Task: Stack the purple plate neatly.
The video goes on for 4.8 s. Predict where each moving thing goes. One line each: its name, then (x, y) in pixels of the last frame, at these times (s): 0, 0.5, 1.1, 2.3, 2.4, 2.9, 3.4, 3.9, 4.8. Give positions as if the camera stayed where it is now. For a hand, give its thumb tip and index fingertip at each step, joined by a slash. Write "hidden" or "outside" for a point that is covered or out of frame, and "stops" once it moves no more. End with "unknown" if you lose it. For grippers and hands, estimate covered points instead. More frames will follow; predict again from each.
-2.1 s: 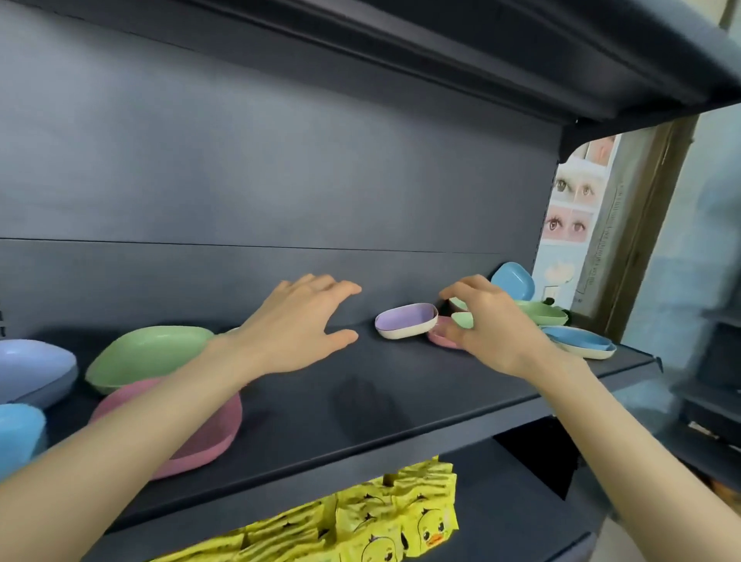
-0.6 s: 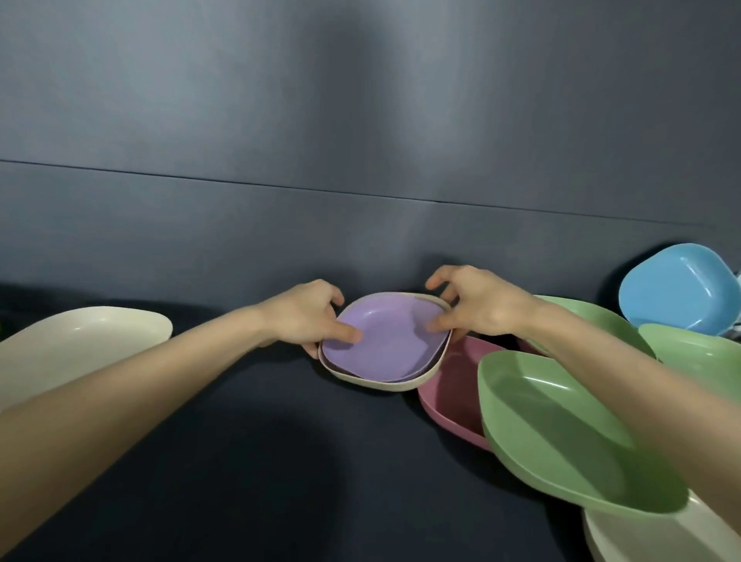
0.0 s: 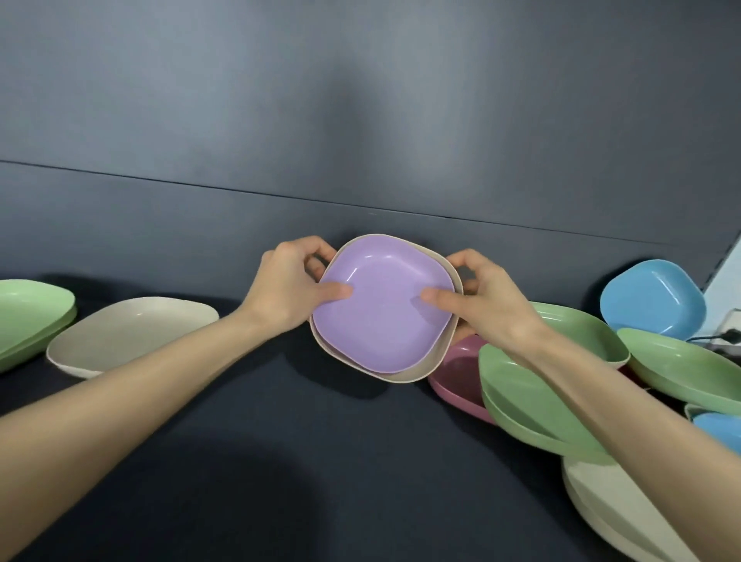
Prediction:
purple square plate: (383, 304) (280, 369) outside (3, 279) (10, 279) outside outside outside outside
beige square plate: (396, 342) (358, 426) (57, 369) (152, 330) (155, 336) (78, 330) stops
left hand: (351, 289)/(338, 270) (222, 330)/(209, 331) outside outside outside outside outside outside outside
right hand: (421, 293)/(432, 274) (351, 390)/(369, 332) (124, 368)/(148, 307) (174, 327)/(192, 304) (172, 332)/(194, 308) outside/(21, 245) outside outside outside

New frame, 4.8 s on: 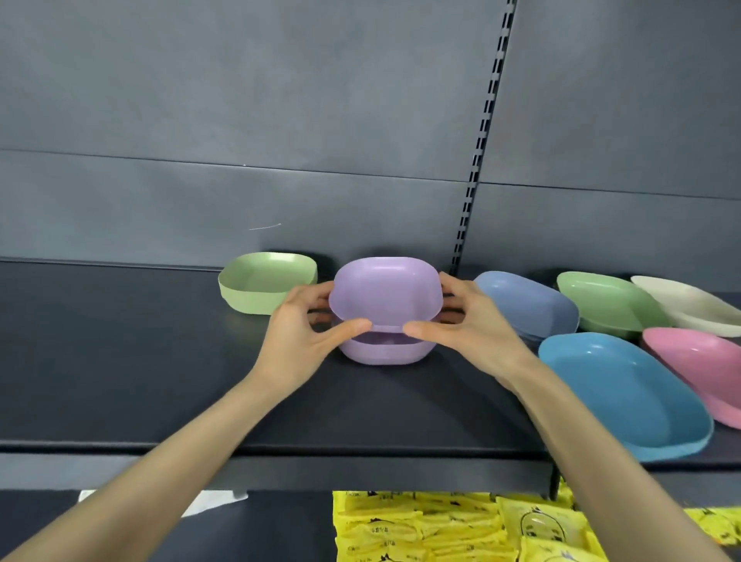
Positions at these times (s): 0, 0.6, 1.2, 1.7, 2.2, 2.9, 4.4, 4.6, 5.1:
purple square plate: (386, 293) (384, 311) (385, 313) (373, 315) stops
left hand: (375, 322)/(352, 284) (358, 333)/(338, 291) (358, 338)/(339, 302) (375, 308)/(368, 248) outside outside outside outside outside
right hand: (399, 332)/(409, 276) (410, 336)/(415, 305) (408, 341)/(419, 298) (439, 313)/(450, 264) outside outside outside outside outside

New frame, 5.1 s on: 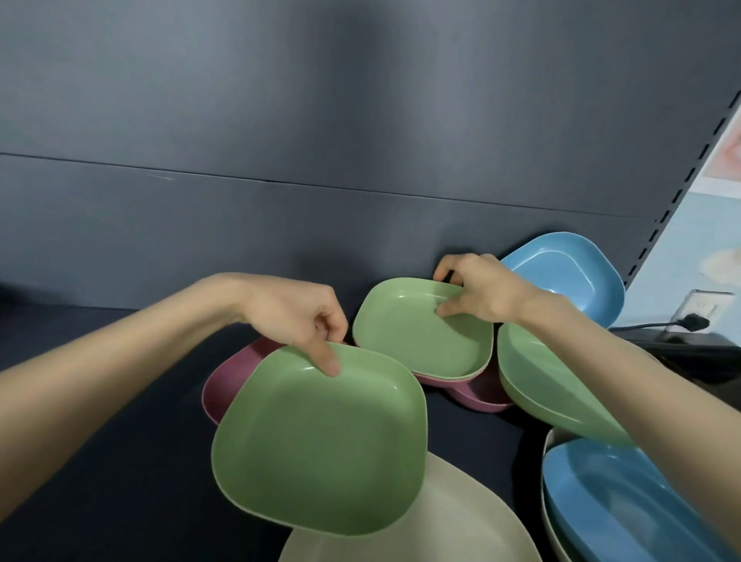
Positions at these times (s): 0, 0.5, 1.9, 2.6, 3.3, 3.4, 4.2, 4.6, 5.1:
green square plate: (321, 438) (339, 425) hidden hidden hidden hidden outside outside outside
green square plate: (423, 329) (413, 314) (104, 283) hidden outside outside outside outside outside
left hand: (343, 371)/(319, 359) (338, 353)/(317, 344) outside unknown
right hand: (432, 310)/(434, 285) (441, 286)/(449, 274) (119, 332)/(140, 196) unknown

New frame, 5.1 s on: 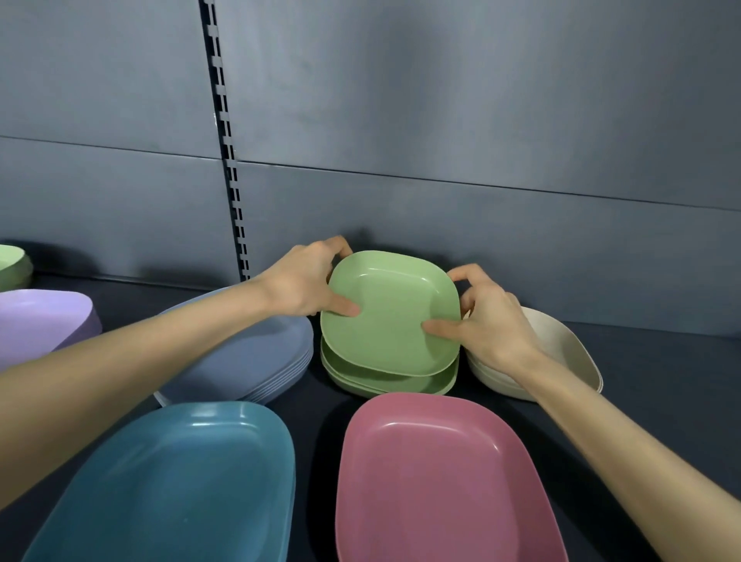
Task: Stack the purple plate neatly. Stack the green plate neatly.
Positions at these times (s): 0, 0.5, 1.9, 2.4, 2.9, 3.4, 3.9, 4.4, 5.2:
green square plate: (390, 313) (392, 336) stops
left hand: (361, 311)/(354, 268) (364, 339)/(355, 299) (706, 280)/(708, 202) outside outside outside outside outside outside
right hand: (421, 321)/(438, 282) (423, 344)/(436, 302) outside outside outside outside outside outside outside

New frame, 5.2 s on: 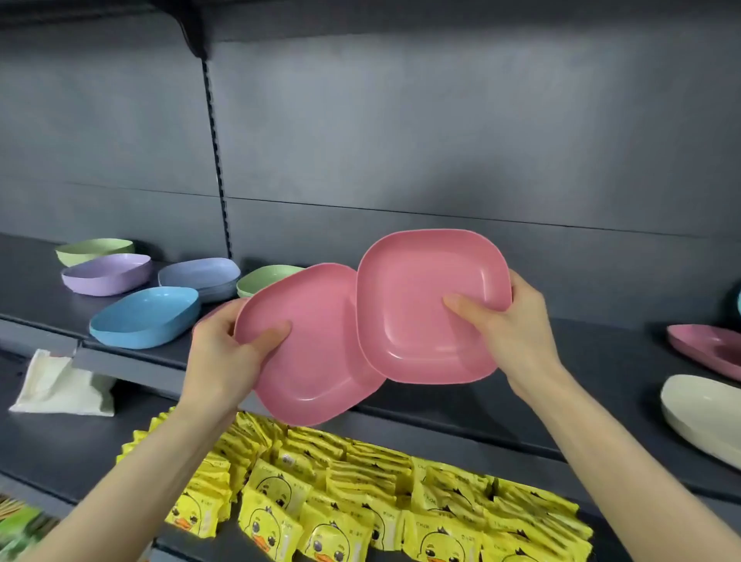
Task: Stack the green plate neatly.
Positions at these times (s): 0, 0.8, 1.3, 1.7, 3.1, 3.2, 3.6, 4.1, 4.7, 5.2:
pink square plate: (313, 343) (179, 262) (220, 291) (242, 320) (207, 340) (207, 340) (207, 340) hidden hidden hidden
pink square plate: (434, 306) (282, 237) (302, 263) (309, 279) (261, 328) stops
left hand: (290, 321)/(283, 305) (171, 245)/(149, 229) (226, 276)/(225, 258) (246, 310)/(243, 295) (236, 322)/(248, 292) (235, 322)/(245, 296) (246, 263)/(264, 241) (352, 257)/(377, 213) outside outside
right hand: (445, 291)/(467, 267) (288, 229)/(305, 211) (304, 252)/(323, 237) (310, 268)/(330, 253) (262, 326)/(273, 305) (263, 327)/(276, 305) (288, 280)/(310, 256) (445, 275)/(469, 243) outside outside

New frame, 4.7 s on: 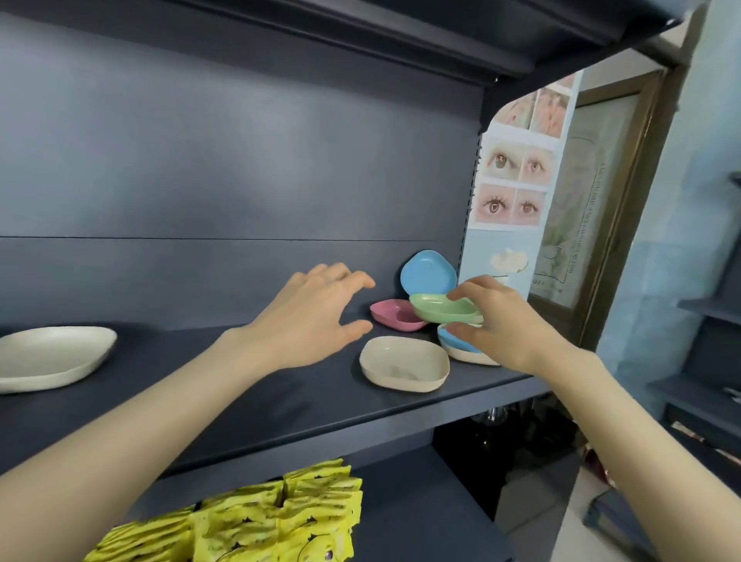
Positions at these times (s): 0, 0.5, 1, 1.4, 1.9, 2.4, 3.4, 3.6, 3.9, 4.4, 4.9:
green square plate: (445, 307) (445, 307) (442, 308) (439, 313) (429, 291) (392, 295) outside outside outside outside outside
blue square plate: (428, 275) (428, 275) (425, 274) (417, 279) (420, 248) (382, 245) outside outside outside (40, 295) (26, 301)
left hand: (378, 311)/(381, 271) (439, 287)/(434, 268) (440, 294)/(418, 290) (434, 305)/(425, 300) (422, 279)/(413, 277) (371, 280)/(362, 277) outside outside outside outside outside
right hand: (444, 319)/(444, 292) (479, 289)/(474, 272) (452, 282)/(451, 263) (438, 279)/(441, 269) (444, 250)/(452, 246) (420, 248)/(423, 241) (19, 310)/(28, 283) outside outside (4, 292)/(25, 277) outside/(12, 280)

